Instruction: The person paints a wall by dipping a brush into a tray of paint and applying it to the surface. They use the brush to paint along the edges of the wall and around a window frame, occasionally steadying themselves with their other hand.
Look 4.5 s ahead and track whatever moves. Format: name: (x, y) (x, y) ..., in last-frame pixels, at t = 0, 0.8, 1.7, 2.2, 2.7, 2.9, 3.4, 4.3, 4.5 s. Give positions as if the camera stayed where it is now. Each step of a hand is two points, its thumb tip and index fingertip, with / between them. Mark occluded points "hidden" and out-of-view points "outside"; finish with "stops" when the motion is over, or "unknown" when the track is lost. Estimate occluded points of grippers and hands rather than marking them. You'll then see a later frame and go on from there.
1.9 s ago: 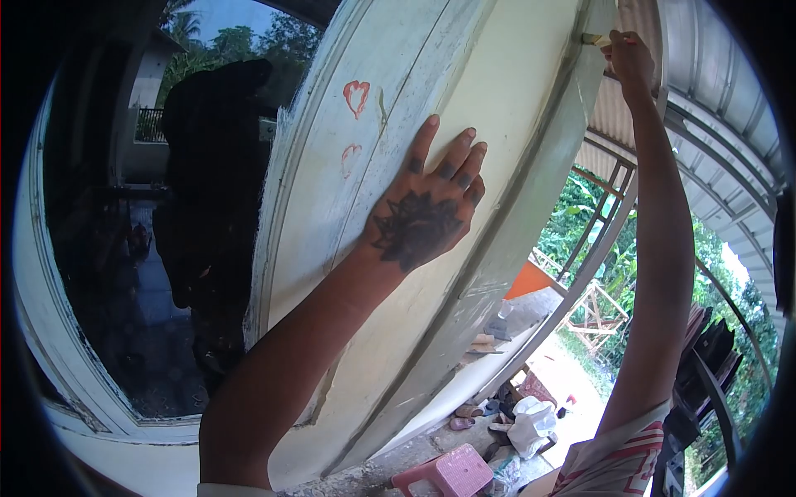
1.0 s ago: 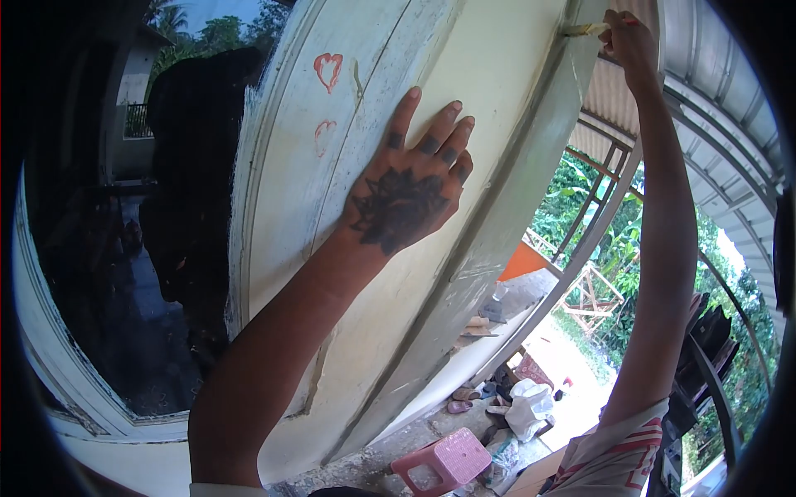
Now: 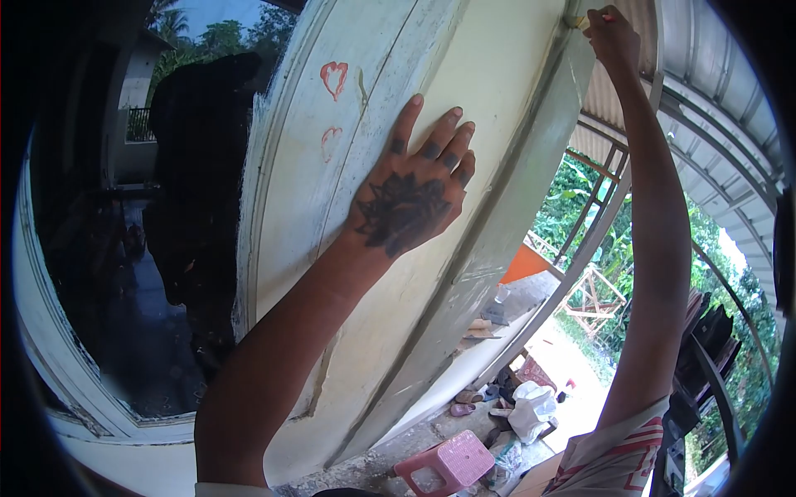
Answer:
right hand: (599, 9)/(600, 17) outside/(599, 8) outside/(590, 11) (580, 6)/(586, 19) (587, 0)/(590, 8) (584, 5)/(588, 14) (584, 13)/(588, 20) (605, 28)/(605, 25) (594, 33)/(594, 29)

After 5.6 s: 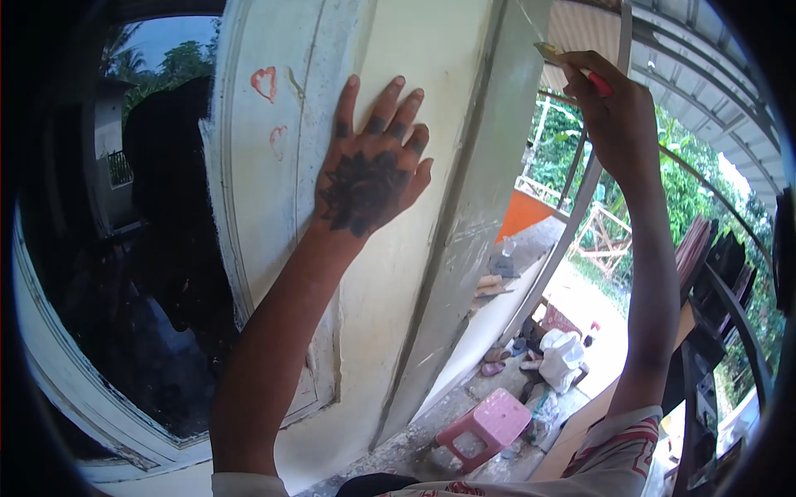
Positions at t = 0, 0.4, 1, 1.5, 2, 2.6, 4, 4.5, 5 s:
small paintbrush with red-tipped white handle: (567, 65) (574, 379) (591, 461) (592, 464) (582, 464) (596, 465) (593, 483) (596, 475) (543, 469)
left hand: (425, 160)/(416, 132) (430, 157)/(434, 131) (645, 292)/(664, 258) (460, 223)/(459, 164) (444, 216)/(449, 161) (450, 224)/(451, 174) (439, 227)/(434, 179) (427, 254)/(440, 223) (373, 343)/(378, 323)
right hand: (571, 71)/(566, 60) (575, 380)/(574, 379) (596, 456)/(593, 462) (593, 462)/(593, 464) (584, 463)/(584, 464) (597, 467)/(597, 468) (594, 488)/(589, 491) (594, 487)/(592, 486) (547, 481)/(543, 479)

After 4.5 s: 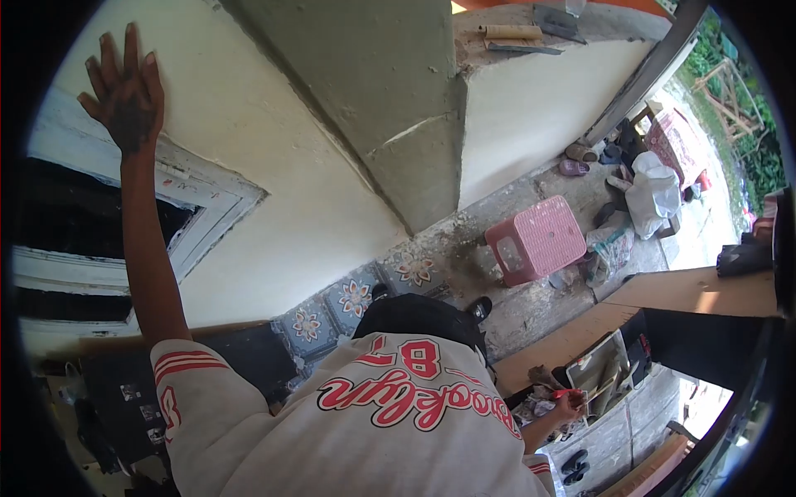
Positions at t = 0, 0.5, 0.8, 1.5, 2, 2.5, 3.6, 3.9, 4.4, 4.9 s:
small paintbrush with red-tipped white handle: (598, 391) (525, 353) (483, 340) (450, 365) (430, 387) (412, 327) (392, 233) stops
left hand: (155, 50)/(139, 22) (220, 140)/(218, 116) (234, 145)/(233, 123) (256, 175)/(256, 149) (243, 212)/(243, 208) (227, 177)/(218, 159) (270, 161)/(267, 148) stops
right hand: (586, 405)/(586, 401) (520, 372)/(515, 366) (482, 358)/(475, 354) (448, 381)/(440, 375) (427, 401)/(422, 396) (413, 343)/(408, 336) (391, 237)/(393, 236) (390, 230)/(392, 230) (389, 236)/(393, 236) (387, 236)/(392, 234)

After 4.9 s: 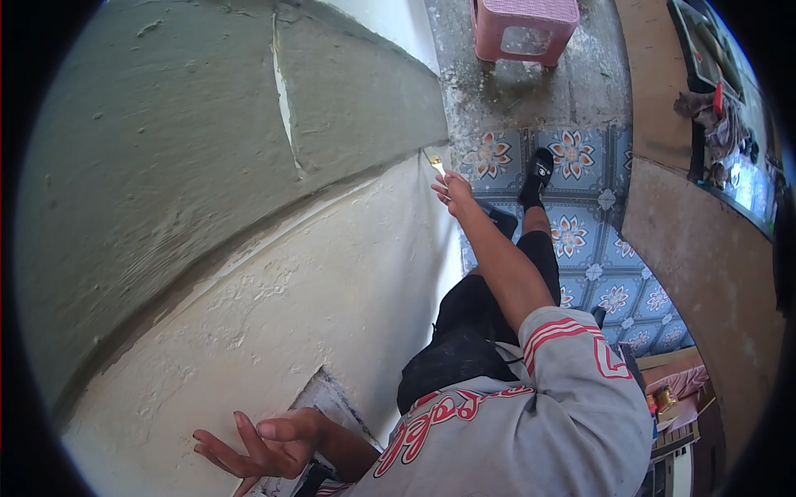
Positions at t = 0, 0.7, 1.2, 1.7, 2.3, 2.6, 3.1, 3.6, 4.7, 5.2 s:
small paintbrush with red-tipped white handle: (439, 169) (429, 169) (430, 168) (436, 172) (428, 174) (439, 179) (430, 175) (447, 166) (453, 161) (454, 169)
left hand: (255, 430)/(232, 413) (256, 434)/(235, 414) (258, 434)/(237, 412) (257, 434)/(234, 414) (259, 436)/(237, 413) (257, 436)/(236, 413) (258, 436)/(237, 413) (254, 434)/(233, 413) (267, 424)/(238, 425) (272, 424)/(237, 434)

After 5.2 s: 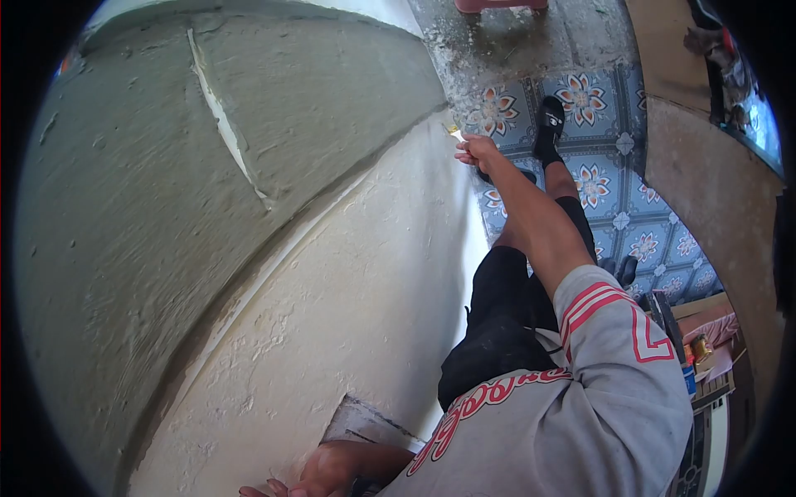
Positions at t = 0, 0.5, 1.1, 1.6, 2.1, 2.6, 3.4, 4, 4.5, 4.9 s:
small paintbrush with red-tipped white handle: (458, 135) (439, 130) (434, 133) (434, 130) (450, 136) (465, 155) (449, 177) (408, 191) (406, 239) (510, 204)
left hand: (303, 468)/(272, 481) (298, 450)/(263, 471) (299, 442)/(260, 472) (304, 441)/(258, 478) (306, 450)/(258, 490) (283, 485)/(268, 474) (283, 488)/(277, 483) stops
right hand: (460, 144)/(458, 133) (447, 137)/(441, 130) (445, 138)/(436, 134) (444, 135)/(437, 131) (464, 146)/(456, 139) (491, 174)/(473, 157) (477, 193)/(462, 172) (426, 203)/(417, 185) (461, 272)/(432, 227) (552, 243)/(526, 194)

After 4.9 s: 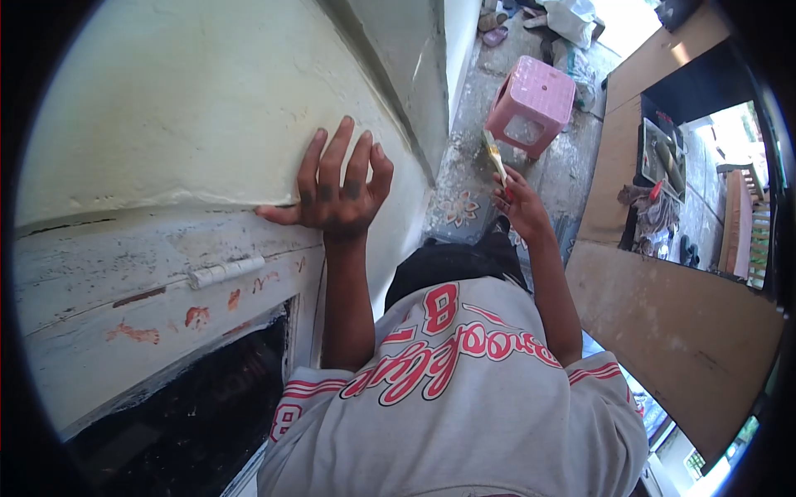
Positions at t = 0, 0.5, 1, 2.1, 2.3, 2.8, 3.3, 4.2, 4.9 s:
small paintbrush with red-tipped white handle: (498, 162) (529, 160) (629, 151) (654, 170) (651, 171) (675, 171) (674, 170) hidden hidden
left hand: (373, 145)/(368, 141) (367, 138)/(367, 139) (373, 110)/(319, 104) (389, 139)/(366, 82) (384, 139)/(348, 89) unknown
right hand: (510, 179)/(502, 166) (542, 181)/(534, 169) (636, 159)/(628, 154) (658, 169)/(658, 170) (654, 171)/(654, 171) (675, 172)/(675, 172) (673, 174)/(671, 171) (666, 145)/(665, 147) (666, 100)/(661, 99)

